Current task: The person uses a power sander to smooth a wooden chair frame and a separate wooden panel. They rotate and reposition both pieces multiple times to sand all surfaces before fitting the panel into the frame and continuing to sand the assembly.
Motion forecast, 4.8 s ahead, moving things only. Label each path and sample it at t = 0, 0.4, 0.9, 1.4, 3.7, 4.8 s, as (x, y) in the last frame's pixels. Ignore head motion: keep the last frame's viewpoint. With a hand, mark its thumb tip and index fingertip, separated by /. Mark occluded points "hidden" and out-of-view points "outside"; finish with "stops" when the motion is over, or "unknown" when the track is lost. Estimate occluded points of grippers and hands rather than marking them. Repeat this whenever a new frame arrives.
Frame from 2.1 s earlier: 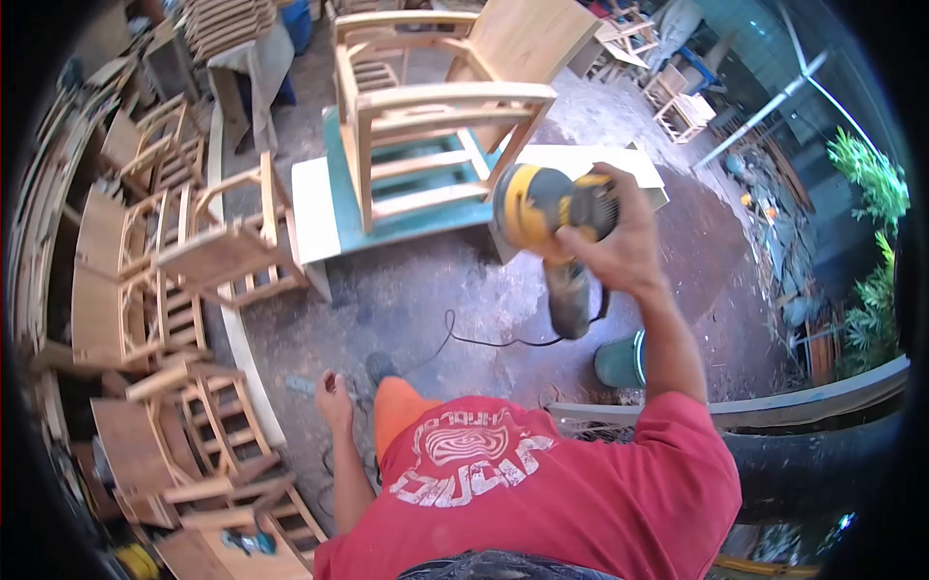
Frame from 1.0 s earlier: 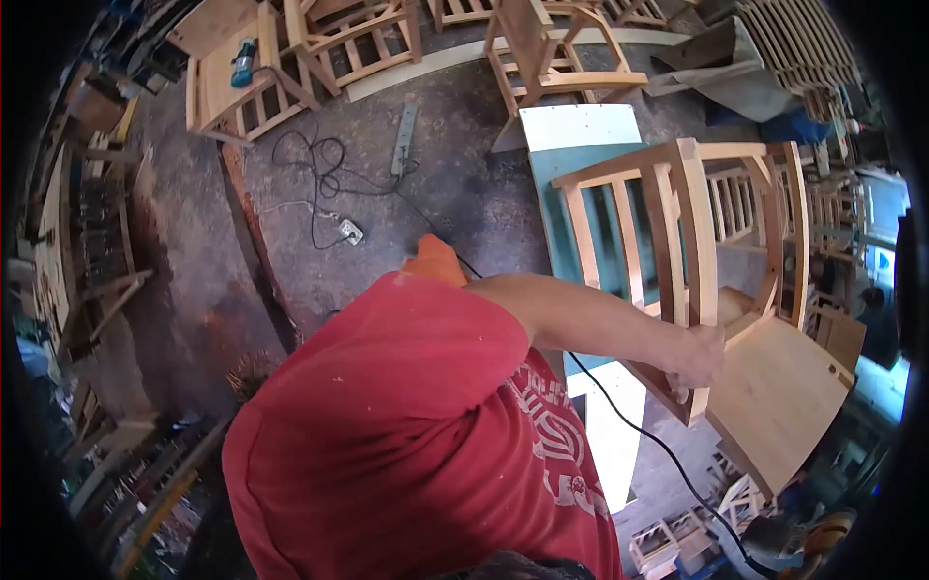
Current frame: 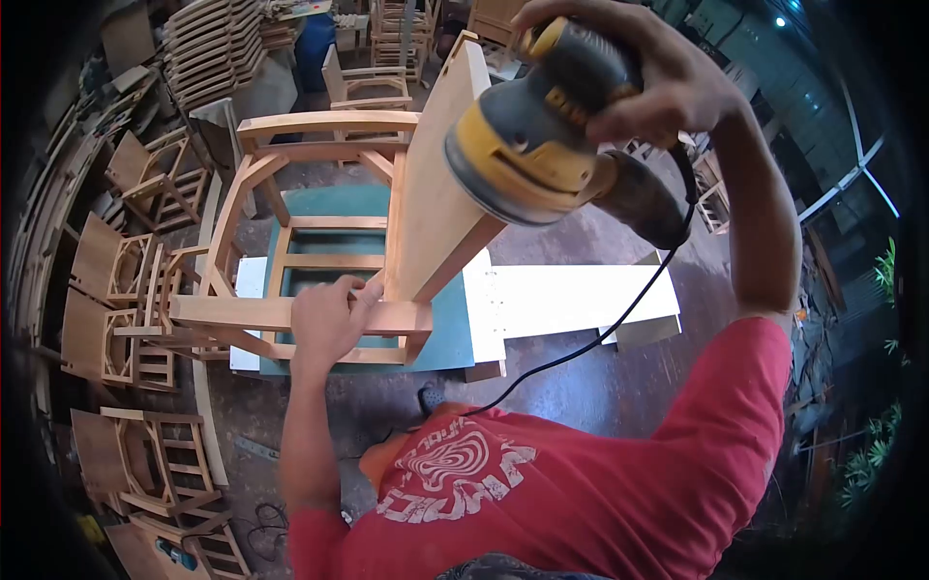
yellow and black orbital sander: (544, 130) (512, 56) (524, 70) (544, 106) hidden (596, 162)
wooden armchair frame with panel backrest: (385, 217) (395, 207) (394, 204) (398, 211) hidden (406, 243)
right hand: (588, 154)/(520, 28) (527, 31)/outside (538, 49)/(503, 2) (565, 99)/(524, 31) unknown

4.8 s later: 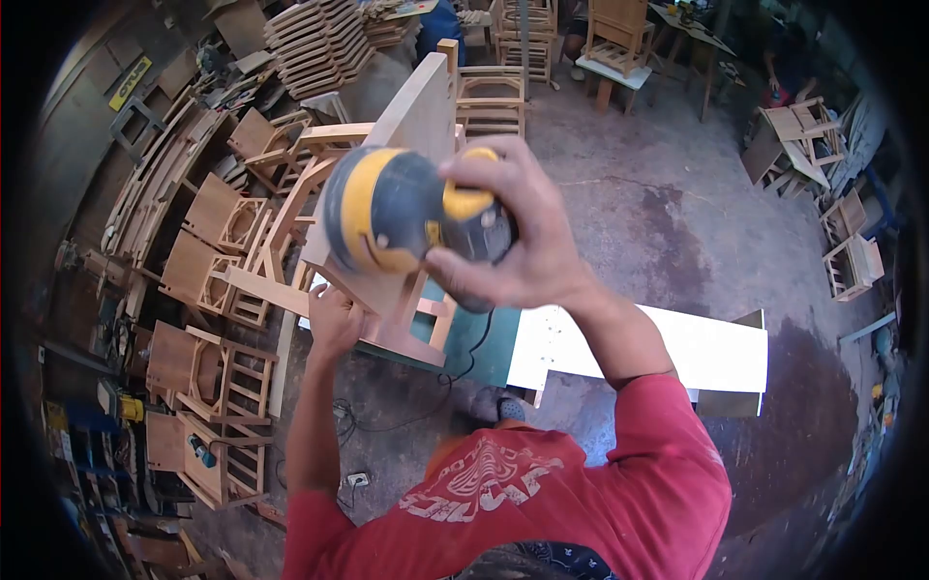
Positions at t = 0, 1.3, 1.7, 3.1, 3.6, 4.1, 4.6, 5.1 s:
yellow and black orbital sander: (414, 213) (450, 34) (285, 161) (257, 209) (264, 282) (420, 306) (413, 363) (417, 374)
wooden armchair frame with panel backrest: (341, 268) (385, 206) (345, 252) (337, 259) (342, 276) (345, 276) (373, 274) (387, 281)
left hand: (359, 293)/(367, 294) (383, 289)/(376, 280) (384, 292)/(368, 277) (382, 304)/(365, 274) (378, 345)/(364, 286) (362, 345)/(360, 301) (359, 348)/(364, 308) (358, 338)/(370, 304)
right hand: (450, 241)/(450, 157) (438, 11)/outside (255, 149)/(249, 136) (250, 199)/(215, 156) (262, 276)/(212, 172) (438, 322)/(477, 257) (424, 370)/(449, 336) (427, 379)/(444, 348)

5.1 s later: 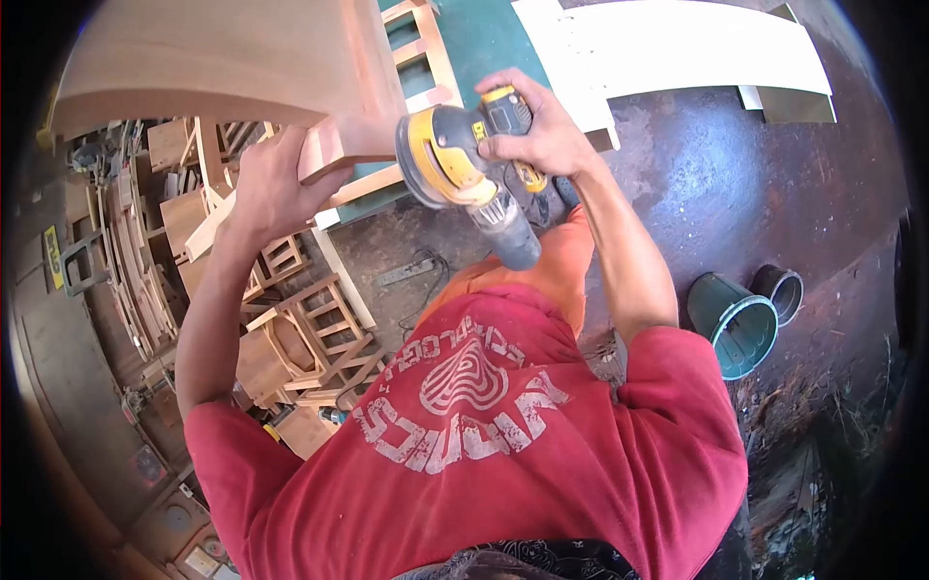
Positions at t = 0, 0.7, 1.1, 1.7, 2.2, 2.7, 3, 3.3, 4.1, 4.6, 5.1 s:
yellow and black orbital sander: (462, 154) (499, 156) (499, 155) (472, 120) (445, 99) (475, 128) (486, 144) (491, 164) (445, 145) (452, 166) (451, 126)
wooden armchair frame with panel backrest: (327, 65) (343, 62) (334, 71) (315, 79) (310, 115) (306, 111) (302, 130) (302, 108) (340, 58) (346, 53) (320, 46)
left hand: (345, 169)/(328, 112) (327, 168)/(317, 139) (317, 175)/(309, 152) (323, 176)/(309, 131) (311, 203)/(302, 168) (315, 223)/(299, 185) (308, 237)/(296, 204) (300, 216)/(286, 174) (342, 159)/(325, 108) (342, 153)/(335, 103) (333, 155)/(324, 104)
right hand: (481, 149)/(475, 93) (506, 142)/(508, 121) (510, 140)/(513, 125) (486, 103)/(463, 72) (449, 74)/(410, 68) (480, 111)/(463, 92) (498, 136)/(490, 112) (500, 152)/(502, 132) (462, 188)/(498, 121) (464, 208)/(502, 158) (485, 123)/(470, 68)

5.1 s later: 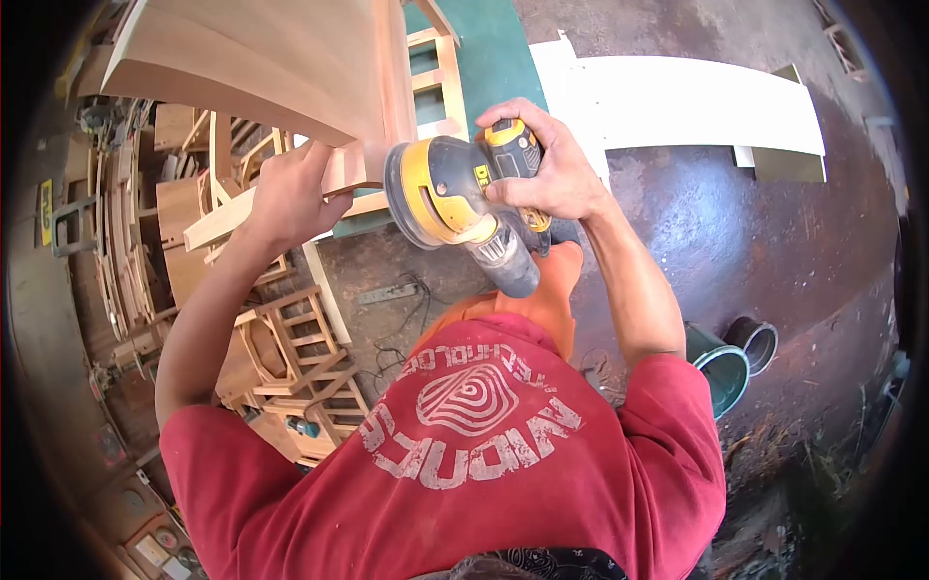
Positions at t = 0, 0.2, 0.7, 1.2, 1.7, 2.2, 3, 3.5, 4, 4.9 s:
yellow and black orbital sander: (460, 186) (437, 178) (402, 166) (390, 185) (395, 143) (419, 115) (399, 120) outside outside outside
wooden armchair frame with panel backrest: (341, 75) (310, 97) (283, 131) (272, 147) (278, 156) (311, 106) (279, 75) outside outside outside
left hand: (339, 189)/(337, 137) (325, 203)/(325, 152) (315, 229)/(309, 177) (306, 253)/(299, 198) (304, 254)/(298, 203) (327, 217)/(321, 166) (206, 174)/(213, 123) unknown
right hand: (492, 187)/(486, 128) (478, 178)/(455, 118) (449, 152)/(398, 100) (427, 159)/(374, 120) (454, 154)/(395, 102) (447, 144)/(408, 87) (458, 173)/(394, 120) outside outside outside

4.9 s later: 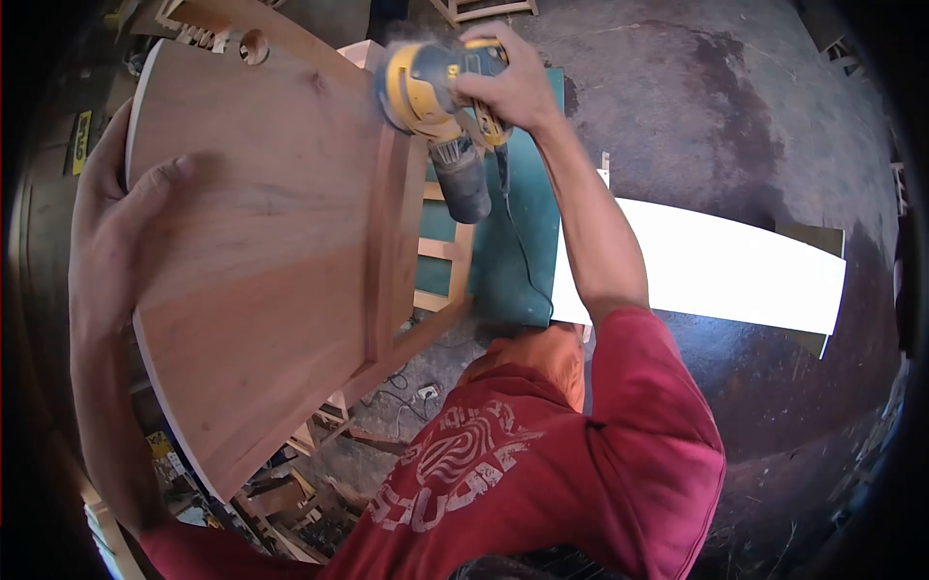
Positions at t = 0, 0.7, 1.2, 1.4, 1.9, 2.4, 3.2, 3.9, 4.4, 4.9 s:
yellow and black orbital sander: (438, 87) (416, 31) (396, 15) (421, 34) (451, 96) (451, 66) (446, 56) (443, 64) (488, 125) (503, 149)
wooden armchair frame with panel backrest: (327, 232) (307, 231) (294, 232) (306, 227) (342, 206) (344, 220) (347, 220) (348, 217) (331, 240) (304, 250)
left hand: (185, 155)/(183, 96) (175, 154)/(169, 92) (171, 156)/(176, 89) (184, 160)/(178, 90) (172, 162)/(167, 111) (170, 171)/(151, 118) (173, 168)/(164, 111) (169, 171)/(163, 112) (134, 202)/(118, 152) (83, 258)/(72, 226)
right hand: (457, 85)/(466, 43) (425, 14)/outside (380, 5)/outside (418, 26)/outside (476, 87)/(483, 57) (471, 63)/(482, 31) (457, 57)/(470, 23) (452, 60)/(466, 26) (504, 111)/(512, 97) (519, 136)/(523, 130)

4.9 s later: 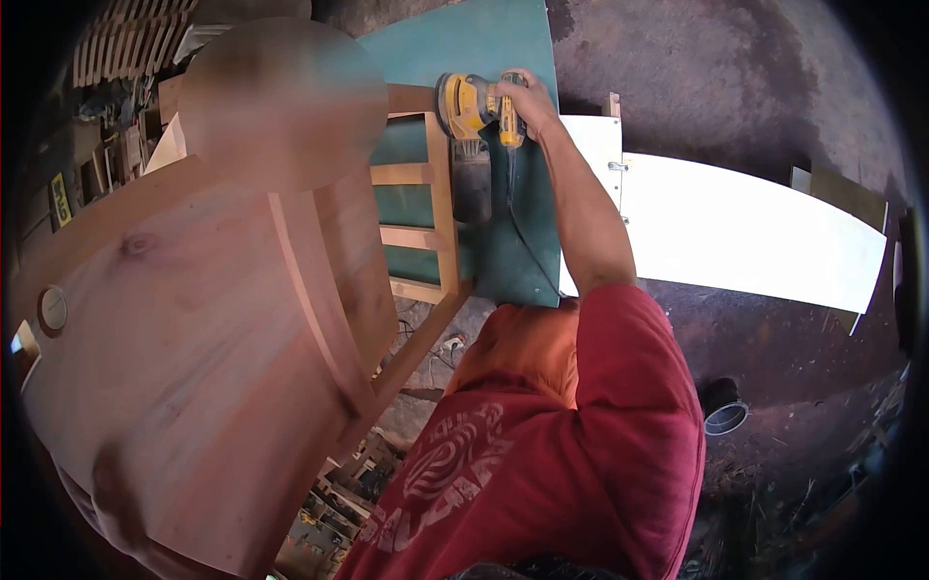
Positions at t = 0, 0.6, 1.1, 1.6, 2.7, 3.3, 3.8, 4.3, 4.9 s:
yellow and black orbital sander: (476, 109) (412, 113) (443, 82) (368, 35) (265, 34) (418, 81) (393, 86) (660, 285) (627, 436)
wooden armchair frame with panel backrest: (261, 312) (271, 332) (262, 325) (259, 325) (199, 321) (269, 319) (259, 337) (302, 289) (220, 406)
left hand: (88, 451)/(64, 414) (88, 451)/(61, 397) (92, 452)/(51, 383) (100, 466)/(66, 407) (97, 455)/(63, 380) (107, 445)/(90, 411) (71, 374)/(66, 318) (253, 446)/(220, 431) (258, 431)/(211, 413)
right hand: (494, 90)/(500, 78) (426, 106)/(446, 66) (453, 48)/(453, 29) outside outside/(214, 2) (438, 62)/(439, 32) (417, 83)/(446, 40) (685, 296)/(711, 268) (639, 459)/(672, 456)

